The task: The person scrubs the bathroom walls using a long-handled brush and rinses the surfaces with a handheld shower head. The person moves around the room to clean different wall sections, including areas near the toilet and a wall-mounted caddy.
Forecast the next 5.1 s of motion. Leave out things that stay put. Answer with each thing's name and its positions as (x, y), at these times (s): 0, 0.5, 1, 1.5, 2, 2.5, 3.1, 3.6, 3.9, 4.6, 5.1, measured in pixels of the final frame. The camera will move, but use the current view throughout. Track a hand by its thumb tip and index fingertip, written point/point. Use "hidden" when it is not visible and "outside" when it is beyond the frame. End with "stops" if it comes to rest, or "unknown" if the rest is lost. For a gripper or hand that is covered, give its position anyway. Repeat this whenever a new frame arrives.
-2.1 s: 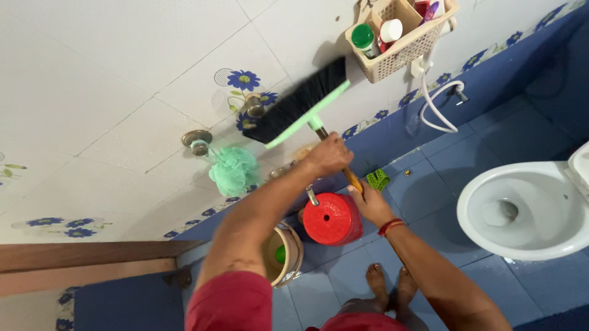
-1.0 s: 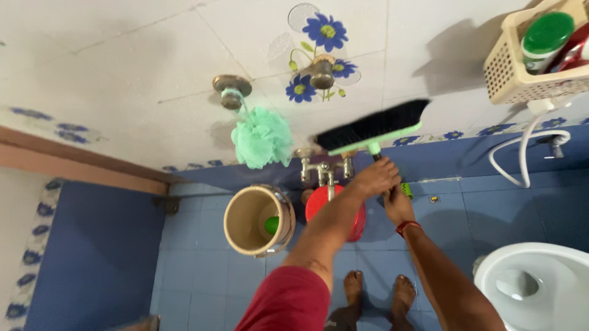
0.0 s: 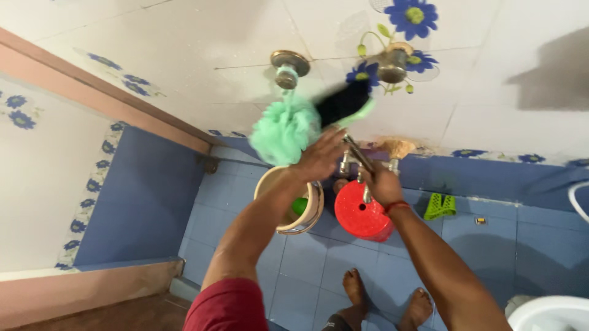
long-handled brush with green head and black bristles: (344, 110) (339, 117) (323, 122) (395, 142) (428, 156) (418, 141) (362, 115) (350, 111) (404, 129) (436, 49) (409, 38)
mint green bath loofah: (285, 131) (273, 88) (271, 50) (246, 57) (255, 60) (248, 61) (248, 63) (254, 68) (277, 107) (293, 131) (293, 131)
left hand: (332, 156)/(346, 144) (302, 118)/(311, 96) (290, 82)/(288, 84) (271, 92)/(267, 91) (275, 96)/(273, 95) (275, 95)/(271, 92) (275, 99)/(277, 96) (274, 105)/(278, 100) (286, 141)/(296, 133) (381, 146)/(398, 125) (406, 114)/(412, 111)
right hand: (361, 171)/(370, 170) (362, 166)/(374, 172) (346, 166)/(357, 171) (407, 192)/(420, 201) (431, 204)/(446, 209) (426, 191)/(440, 198) (374, 168)/(388, 173) (378, 166)/(391, 169) (419, 187)/(431, 192) (426, 136)/(436, 142) (405, 131)/(416, 137)

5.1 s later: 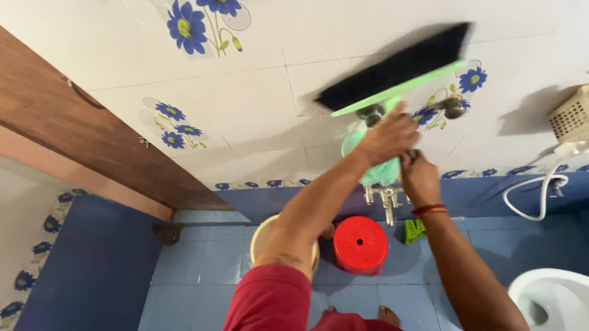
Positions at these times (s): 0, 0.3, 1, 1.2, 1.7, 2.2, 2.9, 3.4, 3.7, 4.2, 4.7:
long-handled brush with green head and black bristles: (394, 83) (322, 112) (326, 71) (366, 53) outside (459, 74) (464, 116) (455, 131) (461, 130) (465, 117) (458, 114)
left hand: (401, 140)/(406, 137) (348, 160)/(345, 159) (351, 128)/(348, 126) (392, 113)/(386, 110) (530, 21)/(521, 19) (489, 123)/(510, 115) (486, 133)/(471, 140) (477, 142)/(465, 150) (481, 144)/(470, 152) (485, 131)/(474, 144) (481, 130)/(472, 139)
right hand: (402, 153)/(409, 158) (341, 170)/(352, 173) (348, 141)/(357, 147) (389, 125)/(394, 135) (532, 39)/(512, 65) (472, 135)/(462, 137) (583, 129)/outside outside outside outside outside

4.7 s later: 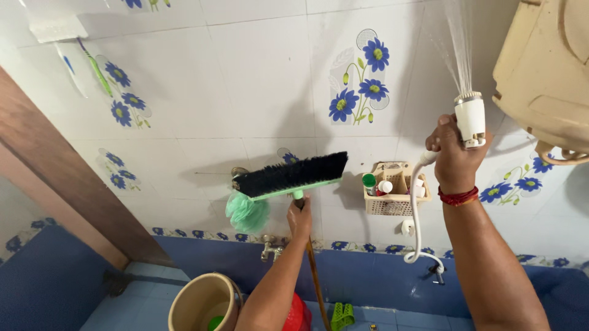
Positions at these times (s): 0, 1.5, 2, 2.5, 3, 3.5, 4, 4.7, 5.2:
long-handled brush with green head and black bristles: (295, 182) (280, 194) (261, 133) (228, 103) (242, 67) (272, 72) (296, 10) hidden hidden
white handheld spray head with hose: (469, 121) (402, 162) (442, 161) (442, 191) (455, 174) (424, 166) (459, 144) (429, 105) (440, 116)
left hand: (308, 196)/(307, 204) (292, 202)/(290, 212) (275, 144)/(276, 156) (249, 115)/(251, 130) (263, 87)/(260, 101) (288, 91)/(284, 108) (310, 39)/(294, 43) outside outside
right hand: (442, 120)/(443, 123) (385, 165)/(385, 169) (410, 154)/(411, 166) (380, 165)/(379, 168) (385, 148)/(387, 162) (368, 150)/(371, 154) (409, 137)/(409, 149) (396, 124)/(394, 126) (399, 126)/(396, 135)

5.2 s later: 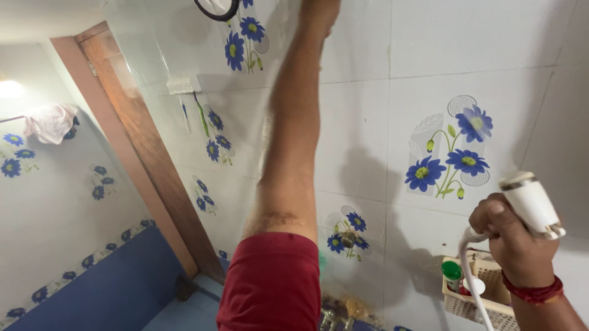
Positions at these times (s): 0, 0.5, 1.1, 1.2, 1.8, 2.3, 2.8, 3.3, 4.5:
long-handled brush with green head and black bristles: hidden (311, 23) (309, 74) (310, 73) (310, 73) (289, 107) (298, 131) (312, 114) (262, 142)
white handheld spray head with hose: (532, 206) (510, 208) (471, 222) (473, 221) (464, 213) (449, 224) (468, 222) (445, 243) (421, 233)
left hand: outside/(330, 5) (321, 41)/(313, 51) (316, 94)/(303, 101) (315, 91)/(302, 97) (317, 95)/(305, 100) (290, 120)/(279, 119) (302, 148)/(290, 144) (319, 129)/(298, 126) (267, 157)/(264, 154)
right hand: (496, 202)/(493, 210) (474, 208)/(471, 204) (439, 225)/(439, 223) (442, 227)/(440, 223) (433, 217)/(436, 222) (420, 230)/(423, 233) (442, 230)/(445, 237) (419, 246)/(421, 250) (394, 237)/(396, 245)

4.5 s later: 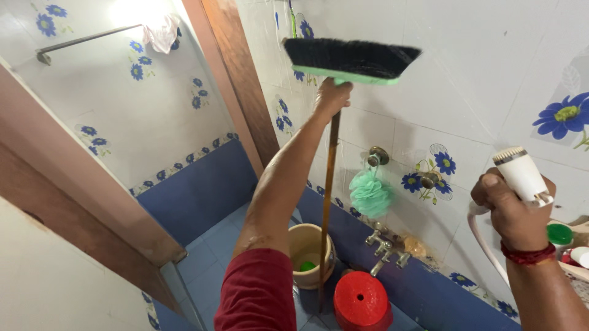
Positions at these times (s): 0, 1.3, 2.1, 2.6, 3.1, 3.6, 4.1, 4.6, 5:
long-handled brush with green head and black bristles: (347, 69) (371, 115) (442, 159) (448, 149) (482, 144) (470, 199) (527, 159) (460, 198) (456, 201)
white handheld spray head with hose: (523, 177) (478, 195) (514, 234) (540, 245) outside outside outside outside (585, 310)
left hand: (349, 86)/(346, 84) (376, 127)/(365, 123) (443, 171)/(431, 168) (448, 165)/(435, 164) (483, 164)/(467, 163) (471, 214)/(458, 206) (524, 177)/(510, 174) (457, 213)/(445, 203) (456, 213)/(444, 205)
right hand: (488, 176)/(486, 185) (455, 205)/(454, 203) (493, 238)/(493, 236) (512, 244)/(513, 243) (584, 272)/(582, 276) outside outside (576, 301)/(574, 307) (557, 300)/(556, 304)

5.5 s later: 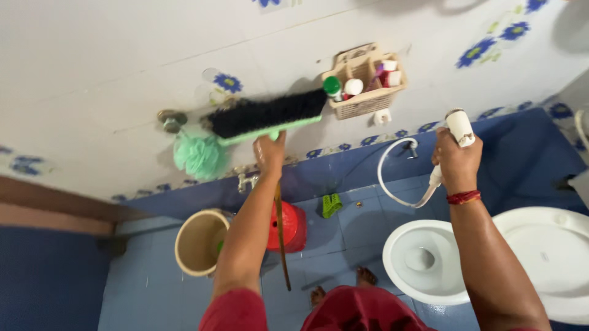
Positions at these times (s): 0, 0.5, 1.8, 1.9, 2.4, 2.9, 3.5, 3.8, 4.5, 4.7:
long-handled brush with green head and black bristles: (271, 122) (338, 151) (481, 139) (483, 129) (524, 60) (580, 61) (559, 81) outside outside outside
white handheld spray head with hose: (460, 129) (459, 162) outside outside outside outside outside outside outside outside
left hand: (284, 131)/(272, 143) (348, 159)/(343, 149) (491, 150)/(480, 142) (493, 142)/(481, 133) (541, 79)/(519, 76) outside (567, 96)/(551, 89) outside outside outside
right hand: (440, 131)/(439, 138) (444, 167)/(443, 171) (578, 199)/(570, 206) (570, 198)/(565, 201) outside outside outside outside outside outside

